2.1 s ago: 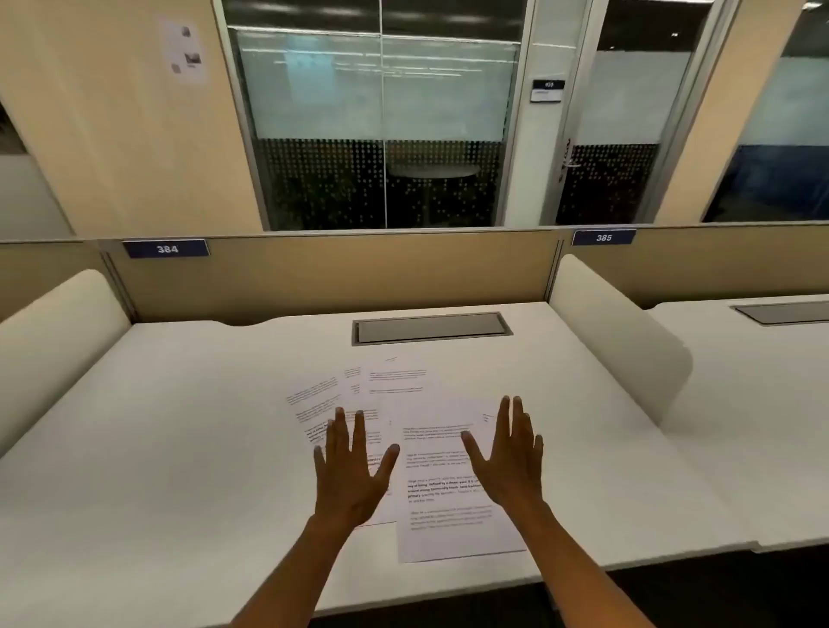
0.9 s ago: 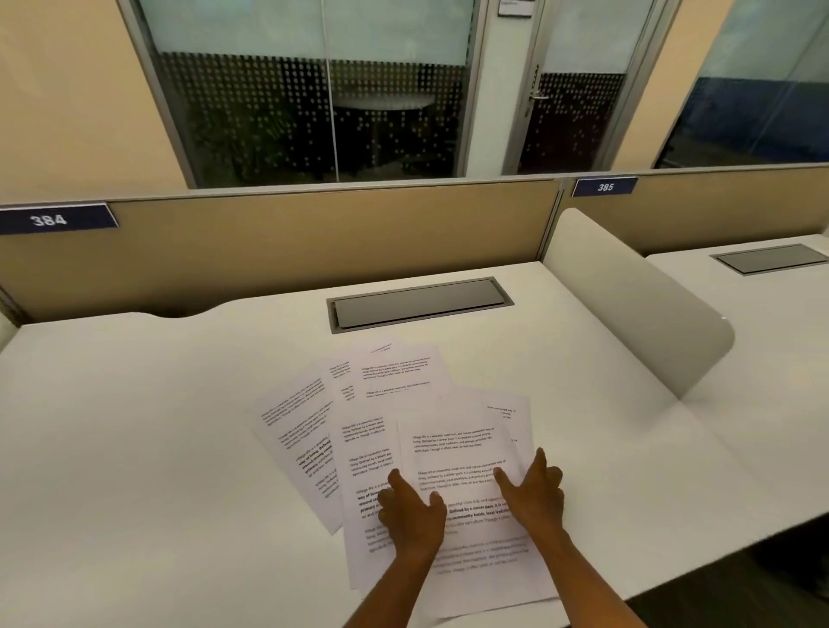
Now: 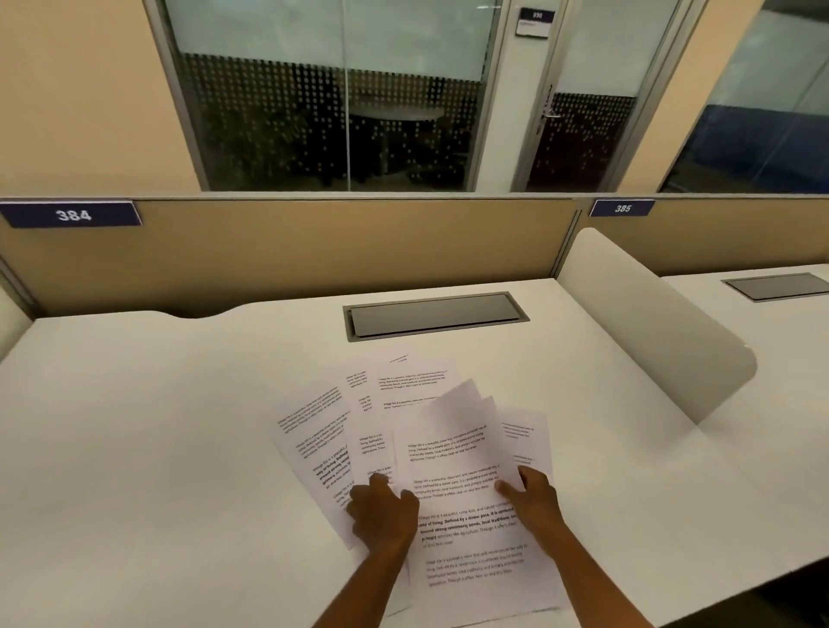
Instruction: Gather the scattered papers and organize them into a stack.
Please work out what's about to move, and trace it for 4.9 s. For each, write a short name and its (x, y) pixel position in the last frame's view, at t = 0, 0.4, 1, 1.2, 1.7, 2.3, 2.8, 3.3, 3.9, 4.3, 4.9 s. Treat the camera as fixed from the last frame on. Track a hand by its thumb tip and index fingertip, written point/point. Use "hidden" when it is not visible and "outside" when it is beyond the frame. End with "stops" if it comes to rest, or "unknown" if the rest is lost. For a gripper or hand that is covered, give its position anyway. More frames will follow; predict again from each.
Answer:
stack of printed white papers: (447, 492) (427, 491) (430, 491) (442, 485) (485, 480) (491, 479) (480, 471) (450, 456) (415, 433) (402, 426) (368, 433)
left hand: (406, 489)/(384, 479) (385, 482)/(358, 477) (392, 476)/(367, 478) (407, 472)/(387, 479) (463, 469)/(440, 455) (475, 465)/(444, 453) (471, 459)/(439, 452) (422, 446)/(399, 438) (349, 452)/(321, 454) (352, 425)/(319, 433) (292, 464)/(253, 457)
right hand: (499, 481)/(504, 472) (464, 473)/(470, 464) (464, 483)/(469, 467) (482, 477)/(487, 464) (546, 487)/(556, 482) (543, 475)/(556, 477) (522, 454)/(537, 465) (501, 449)/(507, 439) (465, 410)/(472, 406) (440, 398)/(445, 393) (417, 397)/(417, 395)

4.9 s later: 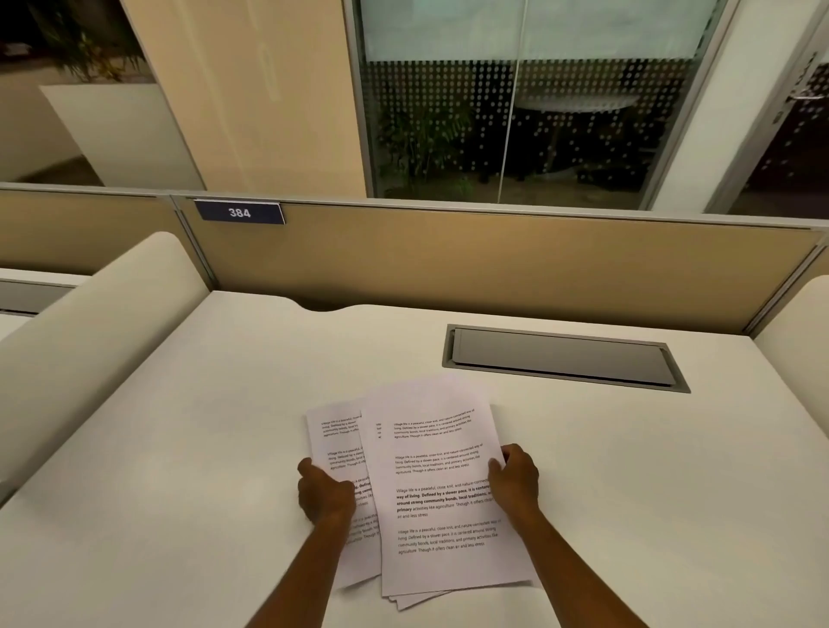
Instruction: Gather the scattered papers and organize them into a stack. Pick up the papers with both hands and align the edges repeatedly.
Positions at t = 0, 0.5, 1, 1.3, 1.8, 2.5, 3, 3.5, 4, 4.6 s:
stack of printed white papers: (430, 482) (396, 482) (376, 486) (390, 478) (449, 420) (445, 437) (443, 443) (451, 446) (451, 440) (451, 435)
left hand: (343, 491)/(313, 468) (338, 466)/(307, 469) (322, 487)/(320, 465) (342, 482)/(340, 448) (402, 429)/(399, 401) (400, 419)/(391, 399) (379, 347)/(392, 369) (384, 345)/(385, 364) (390, 342)/(396, 366) (402, 352)/(400, 368)
right hand: (496, 459)/(498, 454) (453, 455)/(459, 452) (427, 467)/(429, 457) (440, 472)/(456, 449) (501, 421)/(515, 411) (487, 433)/(515, 413) (539, 374)/(519, 396) (542, 376)/(534, 393) (529, 369)/(518, 392) (530, 363)/(509, 386)

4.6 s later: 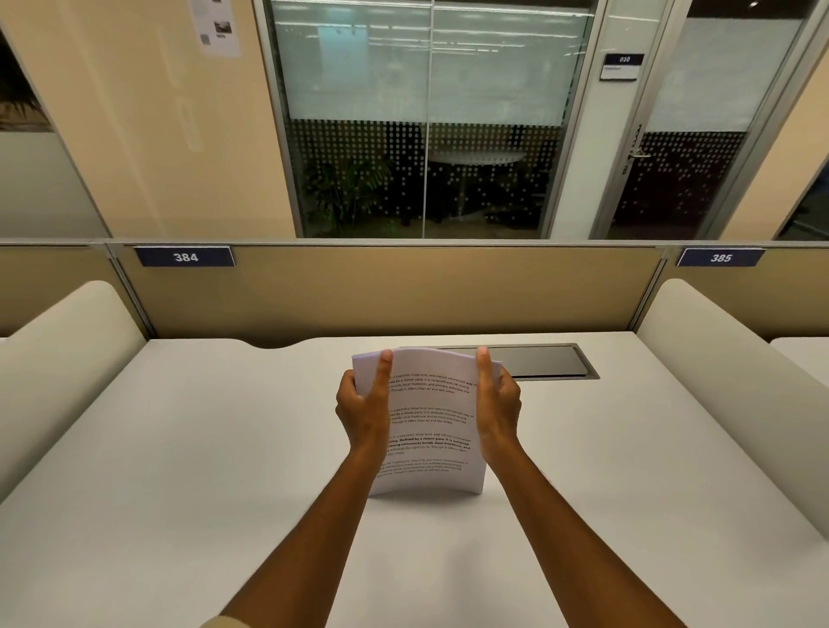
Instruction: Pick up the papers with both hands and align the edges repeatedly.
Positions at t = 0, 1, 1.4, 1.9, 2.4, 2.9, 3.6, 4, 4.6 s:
stack of printed white papers: (430, 422) (426, 404) (429, 433) (429, 442) (435, 404) (418, 393) (447, 429) (432, 445) (425, 451)
left hand: (383, 356)/(378, 374) (385, 393)/(376, 382) (384, 437)/(389, 423) (386, 449)/(385, 435) (384, 398)/(388, 393) (402, 365)/(401, 363) (371, 396)/(354, 387) (360, 428)/(359, 421) (359, 454)/(352, 439)
right hand: (485, 352)/(470, 377) (462, 393)/(475, 375) (463, 434)/(476, 416) (463, 448)/(474, 430) (483, 398)/(498, 383) (488, 414)/(498, 395) (506, 412)/(508, 401) (491, 425)/(492, 415) (483, 458)/(488, 441)

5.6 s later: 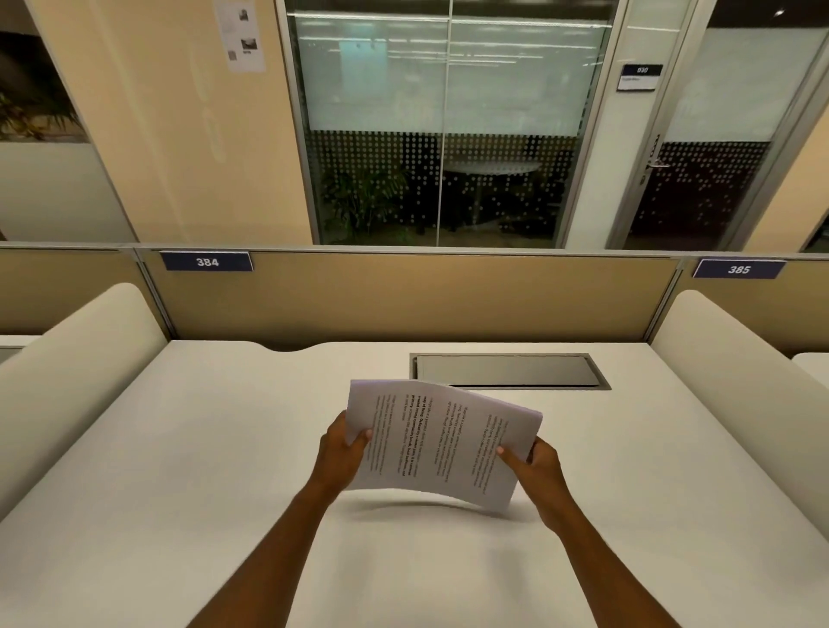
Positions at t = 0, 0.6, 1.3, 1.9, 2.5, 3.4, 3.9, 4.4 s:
stack of printed white papers: (438, 443) (438, 403) (453, 415) (453, 433) (445, 431) (441, 430) (439, 402) (437, 428)
left hand: (369, 428)/(369, 415) (399, 357)/(398, 356) (435, 358)/(432, 353) (403, 398)/(409, 394) (395, 403)/(394, 400) (395, 427)/(394, 424) (402, 371)/(394, 375) (432, 397)/(433, 386)
right hand: (498, 448)/(504, 434) (510, 431)/(518, 427) (488, 392)/(485, 387) (496, 410)/(495, 402) (487, 421)/(487, 411) (476, 441)/(482, 428) (509, 409)/(519, 398) (504, 412)/(507, 404)

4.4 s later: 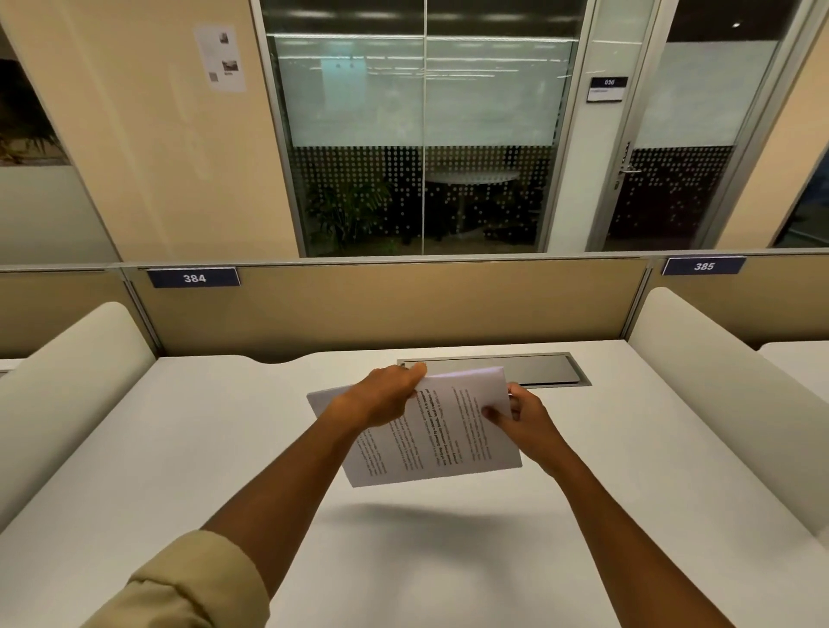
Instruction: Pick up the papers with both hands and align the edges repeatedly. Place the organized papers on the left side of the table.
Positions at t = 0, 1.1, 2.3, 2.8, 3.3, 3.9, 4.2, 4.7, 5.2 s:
stack of printed white papers: (422, 426) (435, 447) (428, 459) (431, 435) (429, 416) (444, 423) (453, 407) (462, 412) (452, 427)
left hand: (416, 397)/(417, 386) (362, 436)/(357, 426) (359, 465)/(353, 444) (371, 409)/(367, 402) (395, 359)/(398, 354) (420, 352)/(413, 326) (416, 379)/(354, 348) (424, 471)/(425, 460) (414, 479)/(416, 469)
right hand: (484, 408)/(488, 400) (499, 431)/(498, 423) (491, 468)/(494, 451) (496, 439)/(501, 425) (499, 436)/(501, 422) (506, 441)/(500, 434) (514, 434)/(509, 428) (511, 447)/(509, 442) (506, 457)/(500, 455)

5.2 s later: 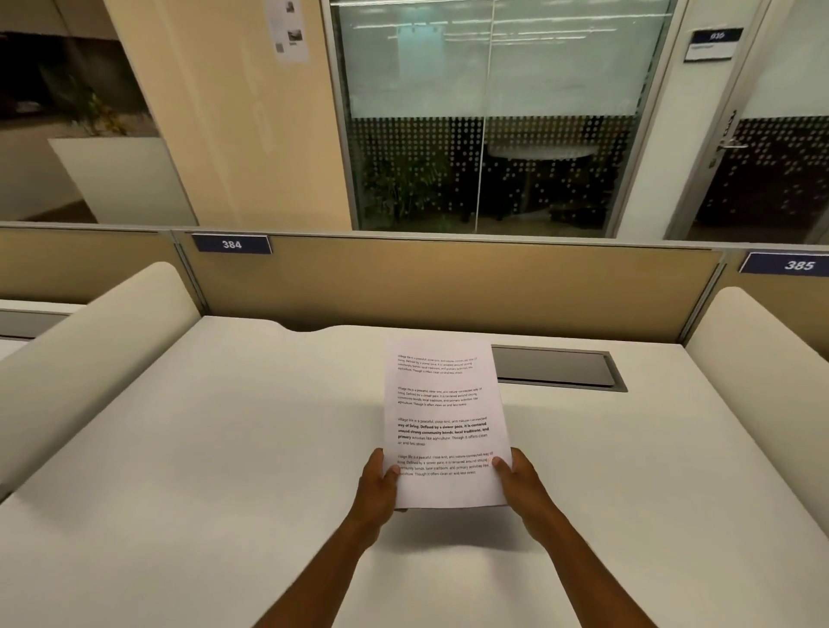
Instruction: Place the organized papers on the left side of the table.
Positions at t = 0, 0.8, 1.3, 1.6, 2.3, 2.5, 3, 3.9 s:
stack of printed white papers: (444, 417) (352, 397) (253, 378) (218, 365) (198, 350) stops
left hand: (395, 464)/(400, 455) (295, 433)/(305, 427) (199, 407)/(211, 404) (166, 391)/(178, 390) (152, 373)/(157, 373) (149, 369)/(154, 364) (152, 368)/(154, 365) (145, 385)/(156, 371)
right hand: (498, 457)/(495, 453) (395, 442)/(394, 436) (286, 415)/(289, 412) (248, 398)/(253, 396) (216, 371)/(227, 366) (200, 375)/(227, 360) (183, 394)/(231, 358) (184, 393)/(223, 370)

